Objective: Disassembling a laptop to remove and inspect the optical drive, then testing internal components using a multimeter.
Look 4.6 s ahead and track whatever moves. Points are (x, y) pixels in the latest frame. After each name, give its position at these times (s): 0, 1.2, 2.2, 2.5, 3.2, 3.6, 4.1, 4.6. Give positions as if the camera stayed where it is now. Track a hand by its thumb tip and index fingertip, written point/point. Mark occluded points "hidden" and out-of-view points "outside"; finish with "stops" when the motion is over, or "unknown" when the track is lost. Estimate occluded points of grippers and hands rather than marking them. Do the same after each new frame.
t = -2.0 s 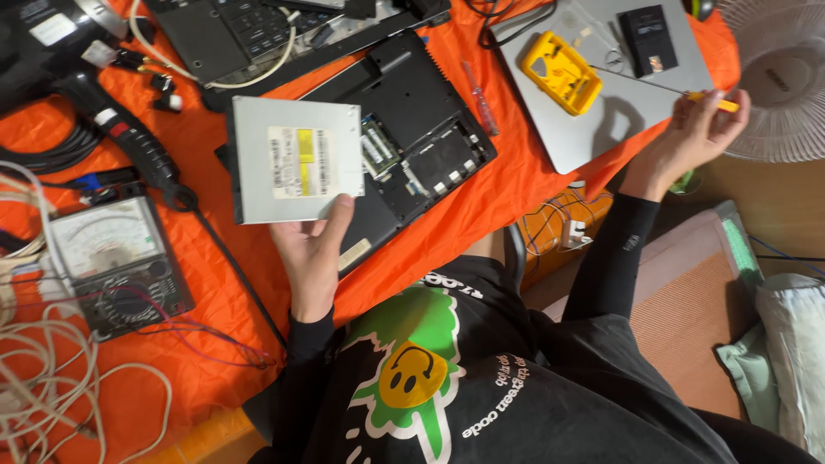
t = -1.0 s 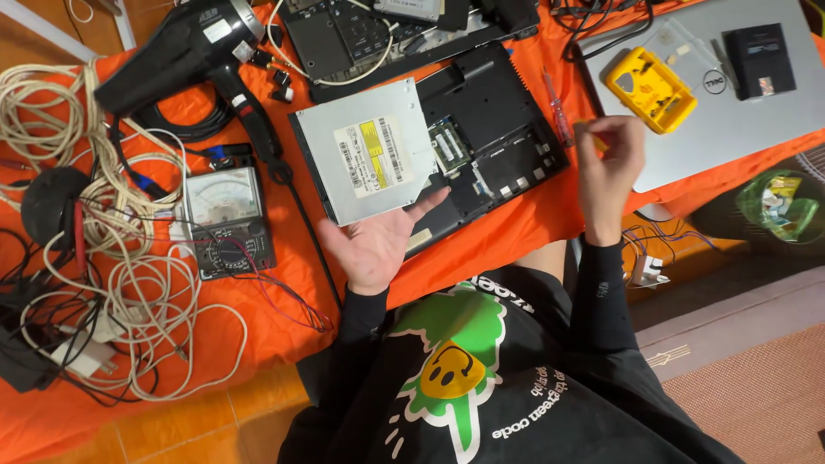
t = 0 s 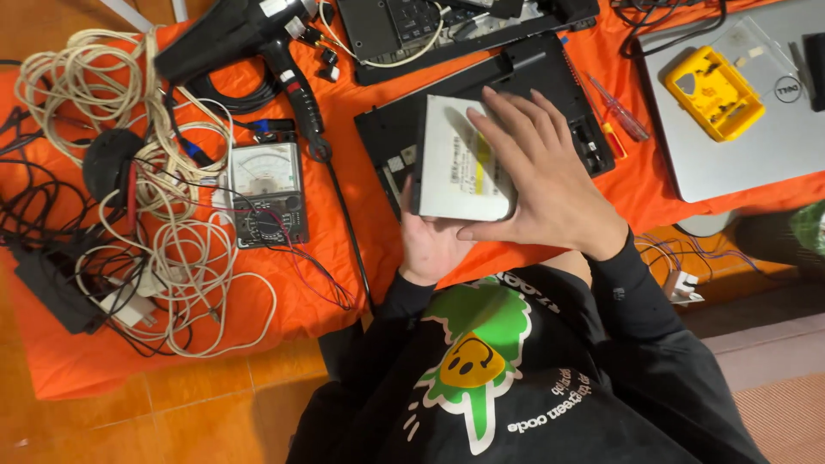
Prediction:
slim optical drive: (462, 160) (443, 210) (431, 217) (435, 200) (425, 195) (425, 193) (425, 195) (431, 200)
silver metal drive cover: (464, 160) (450, 208) (461, 216) (511, 188) (558, 155) (559, 170) (555, 185) (550, 197)
left hand: (407, 180)/(460, 158) (414, 195)/(463, 169) (404, 194)/(450, 144) (378, 182)/(431, 134) (352, 181)/(413, 128) (351, 178)/(415, 125) (350, 181)/(417, 125) (360, 192)/(413, 137)
right hand: (460, 238)/(474, 111) (438, 265)/(437, 160) (458, 278)/(449, 164) (502, 269)/(519, 124) (578, 231)/(576, 88) (555, 254)/(614, 93) (543, 278)/(609, 117) (532, 295)/(596, 125)

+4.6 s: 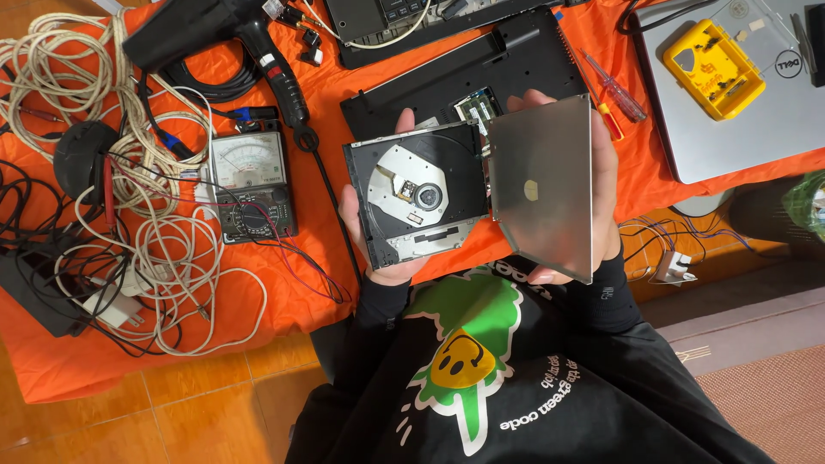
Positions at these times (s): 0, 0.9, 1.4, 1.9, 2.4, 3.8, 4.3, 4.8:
slim optical drive: (418, 192) (423, 193) (390, 182) (377, 135) (375, 135) (386, 121) (381, 124) (360, 124)
silver metal drive cover: (541, 187) (528, 188) (535, 90) (621, 44) outside outside outside outside
left hand: (341, 185)/(398, 125) (347, 183)/(410, 123) (313, 186)/(367, 110) (350, 163)/(351, 133) (353, 158)/(352, 130) (373, 150)/(348, 123) (366, 156)/(347, 131) (347, 157)/(323, 130)
right hand: (524, 290)/(589, 108) (510, 274)/(578, 120) (603, 113)/(597, 87) (647, 76)/(672, 52) outside outside outside outside

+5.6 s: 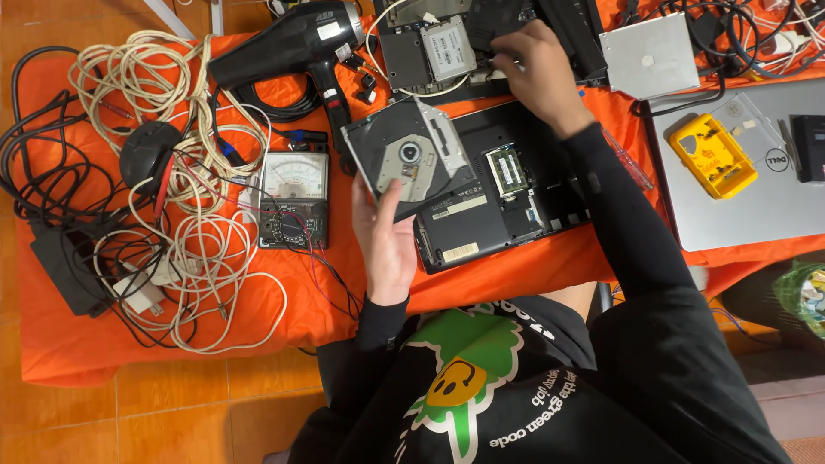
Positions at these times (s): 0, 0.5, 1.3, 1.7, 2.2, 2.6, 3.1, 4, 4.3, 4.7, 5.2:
slim optical drive: (407, 157) (450, 164) (438, 152) (436, 165) (430, 159) (444, 163) (437, 166) (439, 166) (438, 168) (436, 170) (443, 167)
black plastic cover panel: (500, 22) (528, 59) stops
left hand: (393, 186)/(375, 159) (443, 191)/(421, 154) (435, 196)/(415, 154) (435, 203)/(415, 164) (431, 202)/(406, 168) (445, 205)/(416, 165) (441, 196)/(404, 163) (440, 202)/(409, 167) (440, 200)/(407, 165) (439, 198)/(407, 167) (443, 205)/(414, 168)
right hand: (497, 59)/(498, 43) (482, 166)/(479, 148) (670, 441)/(652, 431) outside (566, 319)/(603, 318) (492, 197)/(499, 146) (485, 198)/(491, 151) (482, 199)/(491, 149) (481, 202)/(491, 150) (478, 204)/(488, 152) (485, 198)/(493, 149)

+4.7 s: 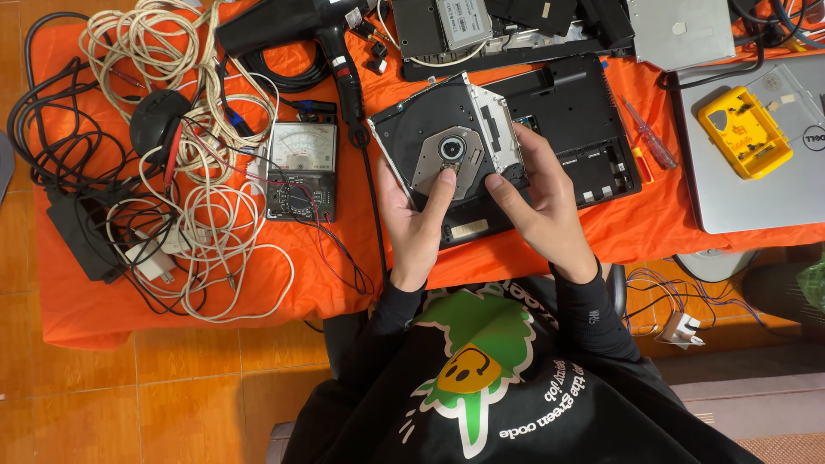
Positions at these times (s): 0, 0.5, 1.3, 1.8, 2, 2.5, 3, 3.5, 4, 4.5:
slim optical drive: (446, 144) (454, 141) (462, 138) (453, 143) (436, 144) (452, 142) (460, 146) stops
left hand: (449, 174)/(416, 140) (453, 181)/(424, 142) (462, 194)/(427, 139) (458, 173)/(431, 139) (443, 163)/(414, 136) (423, 166)/(430, 153) (428, 160)/(439, 143) (429, 160)/(440, 152) (425, 160)/(434, 135) (427, 159)/(439, 147)
right hand: (489, 181)/(502, 126) (497, 175)/(508, 123) (507, 167)/(527, 110) (497, 170)/(512, 113) (483, 172)/(493, 118) (476, 167)/(472, 142) (479, 170)/(471, 144) (475, 173)/(470, 144) (487, 165)/(482, 142) (487, 176)/(481, 161)

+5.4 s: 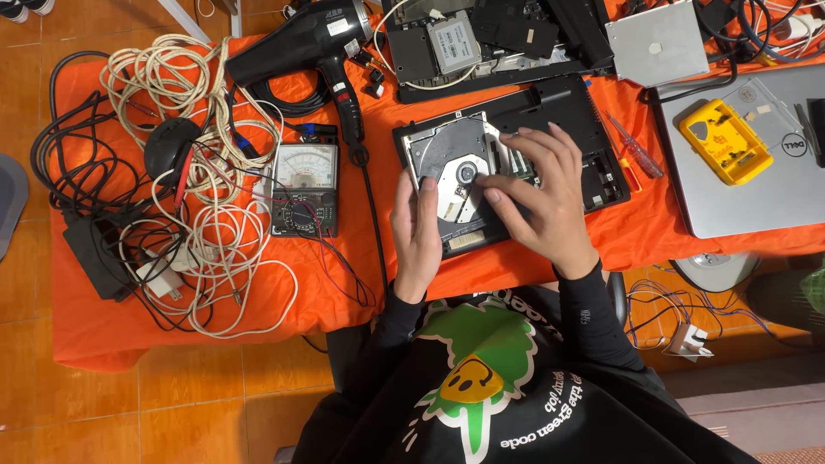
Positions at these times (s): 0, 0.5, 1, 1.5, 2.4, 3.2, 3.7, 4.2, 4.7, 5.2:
slim optical drive: (459, 171) (459, 173) (467, 178) (470, 177) (468, 181) (442, 160) (436, 167) (432, 164) (441, 160) (442, 172)
clear red tester screwdriver: (635, 148) (635, 148) (635, 148) (635, 148) (635, 148) (642, 142) (644, 148) (630, 136) (566, 160) (498, 199)
left hand: (428, 184)/(437, 165) (428, 182)/(438, 171) (439, 188)/(443, 164) (445, 189)/(453, 175) (449, 194)/(454, 177) (426, 183)/(396, 150) (441, 183)/(407, 151) (435, 183)/(399, 151) (418, 189)/(403, 153) (413, 198)/(416, 171)
right hand: (487, 195)/(482, 184) (489, 200)/(484, 189) (492, 206)/(482, 192) (491, 208)/(478, 192) (490, 199)/(480, 179) (635, 167)/(643, 160) (660, 163)/(667, 161) (646, 159)/(650, 155) (605, 182)/(600, 172) (519, 210)/(524, 192)

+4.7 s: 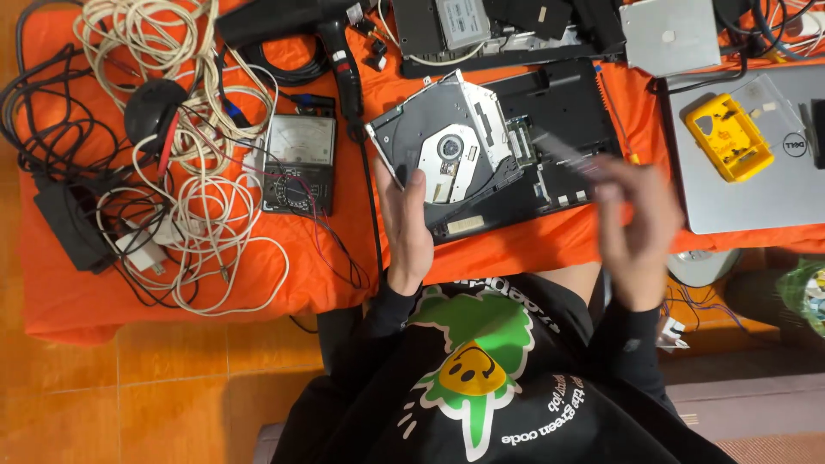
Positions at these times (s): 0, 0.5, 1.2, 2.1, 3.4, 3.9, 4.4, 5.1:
slim optical drive: (442, 146) (443, 159) (448, 162) (457, 164) (458, 163) (459, 164) (463, 166) (466, 168)
clear red tester screwdriver: (570, 156) (498, 191) (503, 191) (505, 189) (515, 194) stops
left hand: (416, 175)/(402, 136) (411, 183)/(415, 156) (418, 186)/(422, 157) (424, 182)/(430, 154) (425, 183)/(434, 157) (425, 183)/(433, 157) (426, 183)/(435, 157) (433, 185)/(439, 162)
right hand: (605, 182)/(602, 171) (516, 204)/(524, 186) (524, 205)/(532, 192) (524, 201)/(529, 188) (534, 208)/(542, 195) stops

